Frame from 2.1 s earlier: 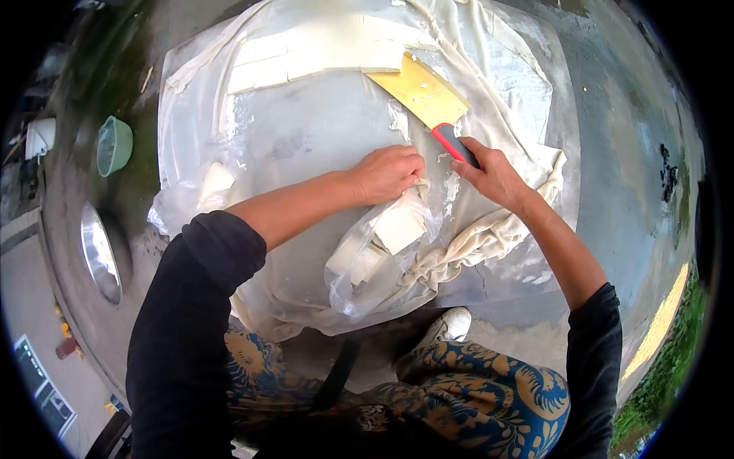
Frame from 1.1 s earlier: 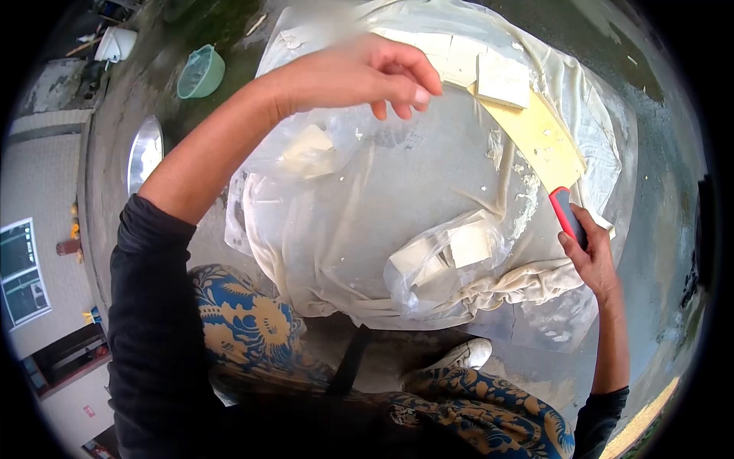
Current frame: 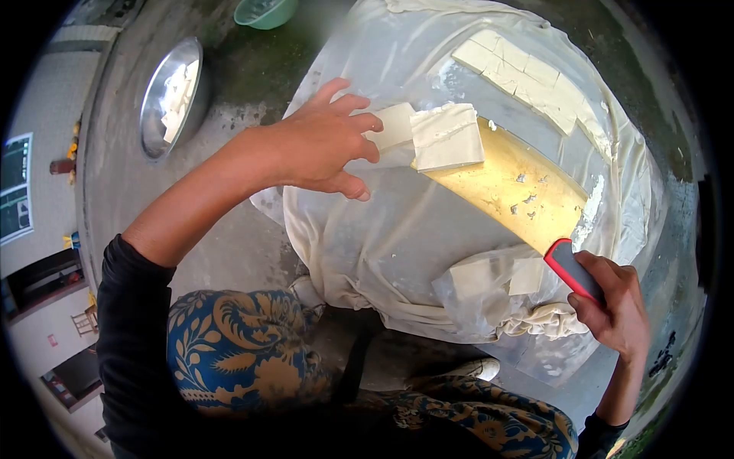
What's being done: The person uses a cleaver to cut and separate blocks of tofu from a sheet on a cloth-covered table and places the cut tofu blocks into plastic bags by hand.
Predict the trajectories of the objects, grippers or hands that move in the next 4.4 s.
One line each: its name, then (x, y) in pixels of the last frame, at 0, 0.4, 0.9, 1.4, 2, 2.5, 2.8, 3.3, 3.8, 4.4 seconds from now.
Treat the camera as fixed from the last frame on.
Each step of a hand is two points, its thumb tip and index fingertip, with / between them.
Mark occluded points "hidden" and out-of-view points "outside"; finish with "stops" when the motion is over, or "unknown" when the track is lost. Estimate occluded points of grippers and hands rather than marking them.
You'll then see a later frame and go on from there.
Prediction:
cleaver with golden blade and red-grey handle: (516, 193) (475, 177) (451, 158) (441, 159) (489, 156) (512, 202) (560, 224) (591, 196) (587, 191) (583, 179)
white tofu block: (446, 138) (401, 131) (387, 129) (393, 140) (398, 128) (392, 124) stops
clear plastic bag: (396, 129) (367, 139) (389, 122) (405, 121) (396, 135) (406, 127) stops
left hand: (356, 190)/(368, 154) (325, 178)/(351, 161) (352, 180)/(362, 178) (380, 152)/(399, 136) (362, 152)/(391, 128) (337, 125)/(374, 108) (371, 136)/(398, 107) (493, 235)/(512, 215) (519, 231)/(525, 218) (523, 226)/(520, 219)
right hand: (576, 302)/(581, 260) (548, 288)/(549, 244) (529, 238)/(527, 208) (515, 228)/(515, 204) (562, 258)/(565, 220) (576, 315)/(591, 272) (601, 345)/(616, 309) (587, 278)/(597, 262) (580, 269)/(592, 252) (576, 254)/(588, 237)

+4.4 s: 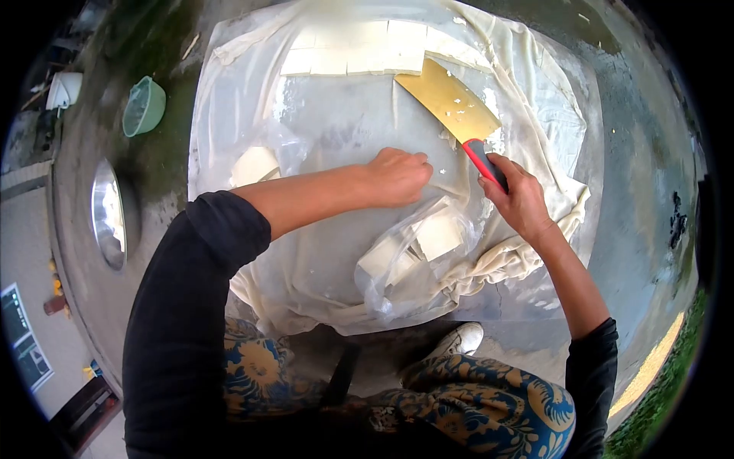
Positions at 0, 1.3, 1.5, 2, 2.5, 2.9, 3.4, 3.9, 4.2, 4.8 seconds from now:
cleaver with golden blade and red-grey handle: (452, 106) (450, 108) (446, 105) (440, 102) (440, 100) (432, 97) (448, 120) (385, 137) (318, 207) (274, 163)
white tofu block with a dark speck: (404, 59) (404, 62) (403, 62) (402, 62) (404, 61) (402, 60) (413, 81) (315, 96) (260, 197) (232, 161)
clear plastic bag: (266, 156) (266, 156) (266, 156) (266, 156) (266, 156) (266, 156) (266, 156) (266, 156) (258, 175) (246, 187)
left hand: (415, 187)/(409, 181) (432, 193)/(427, 192) (431, 195)/(428, 193) (431, 195)/(428, 192) (431, 197)/(427, 195) (431, 195)/(428, 193) (426, 205)/(431, 200) (214, 176)/(202, 148) (205, 210)/(201, 192) (203, 211)/(205, 199)
right hand: (486, 183)/(493, 158) (487, 188)/(490, 160) (482, 181)/(485, 154) (477, 175)/(479, 149) (472, 173)/(474, 145) (459, 168)/(462, 139) (483, 196)/(485, 168) (472, 230)/(461, 185) (417, 268)/(389, 229) (360, 215)/(332, 176)

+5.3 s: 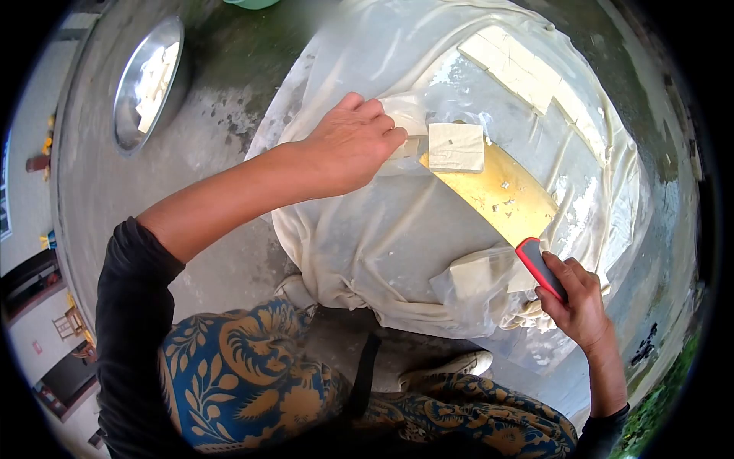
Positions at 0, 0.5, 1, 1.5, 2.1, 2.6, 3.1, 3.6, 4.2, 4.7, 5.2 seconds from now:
cleaver with golden blade and red-grey handle: (500, 195) (508, 212) (481, 190) (462, 162) (478, 182) (580, 187) (563, 169) (557, 165) (559, 165) (562, 157) (563, 157)
white tofu block with a dark speck: (455, 147) (467, 167) (423, 144) (412, 127) (407, 110) (393, 115) stops
clear plastic bag: (411, 133) (405, 136) (401, 128) (393, 144) (399, 124) (410, 122) stops
left hand: (369, 147)/(397, 141) (360, 169)/(388, 162) (356, 136)/(371, 118) (402, 138)/(425, 111) (390, 129)/(414, 108) (366, 107)/(407, 76) (364, 99)/(393, 84) (397, 214)/(434, 182) (479, 219)/(504, 198) (509, 214)/(510, 209) (509, 212)/(510, 208)
right hand: (543, 291)/(549, 253) (546, 306)/(554, 270) (534, 291)/(538, 250) (518, 256)/(517, 219) (546, 288)/(546, 248) (583, 281)/(593, 257) (564, 251)/(574, 231) (559, 249)/(569, 228) (557, 247)/(568, 227) (565, 237)/(571, 215) (566, 239)/(573, 217)

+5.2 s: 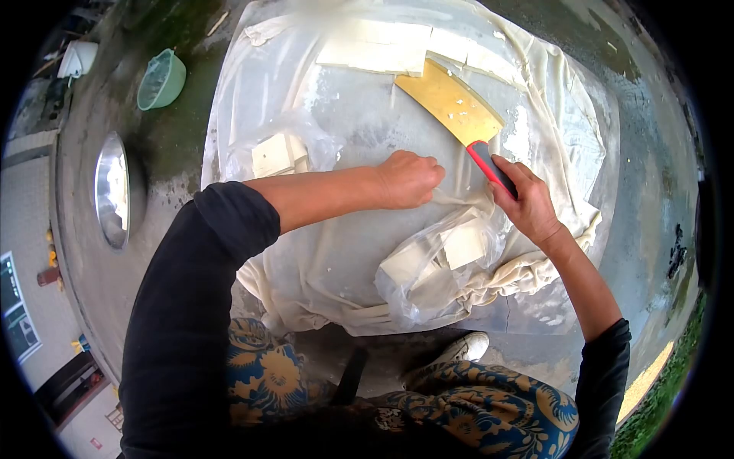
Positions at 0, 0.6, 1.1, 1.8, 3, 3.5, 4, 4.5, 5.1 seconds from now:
cleaver with golden blade and red-grey handle: (453, 104) (452, 107) (446, 107) (438, 97) (460, 143) (344, 197) (267, 193) (274, 195) (370, 187)
white tofu block: (407, 61) (407, 62) (405, 63) (402, 60) (415, 95) (290, 173) (272, 159) (277, 159) (293, 145)
clear plastic bag: (289, 149) (289, 149) (289, 149) (289, 149) (289, 149) (277, 166) (271, 171) (280, 165) (292, 160)
left hand: (424, 188)/(425, 183) (432, 193)/(428, 194) (427, 197)/(428, 196) (431, 197)/(433, 195) (338, 189)/(350, 167) (248, 192)/(229, 170) (244, 180)/(243, 174) (266, 179)/(256, 172) (269, 185)/(259, 175)
right hand: (497, 188)/(497, 161) (493, 189)/(494, 161) (481, 192)/(483, 164) (474, 169)/(474, 141) (511, 237)/(511, 202) (444, 282)/(424, 242) (362, 248)/(343, 214) (368, 244)/(350, 213) (502, 280)/(487, 225)

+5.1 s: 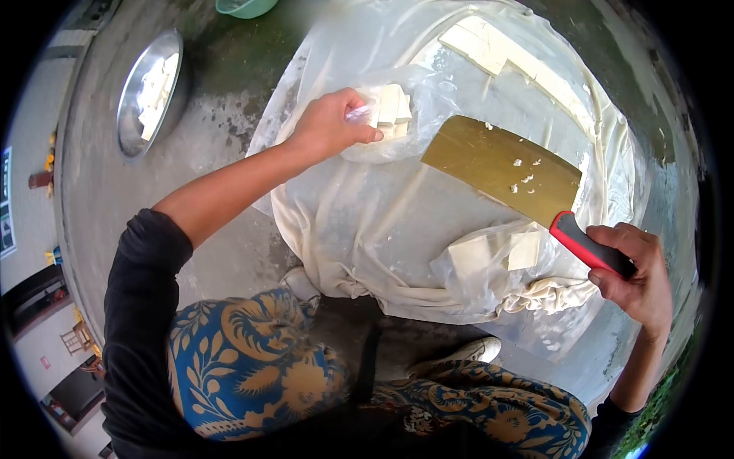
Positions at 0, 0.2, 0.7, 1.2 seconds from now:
cleaver with golden blade and red-grey handle: (507, 171) (538, 145) (531, 118) (575, 170)
left hand: (377, 131)/(362, 117) (375, 116)/(357, 112) (361, 97)/(347, 105) (510, 158)/(522, 138)
right hand: (594, 278)/(594, 234) (579, 247)/(581, 220) (546, 200)/(553, 180) (574, 254)/(584, 235)

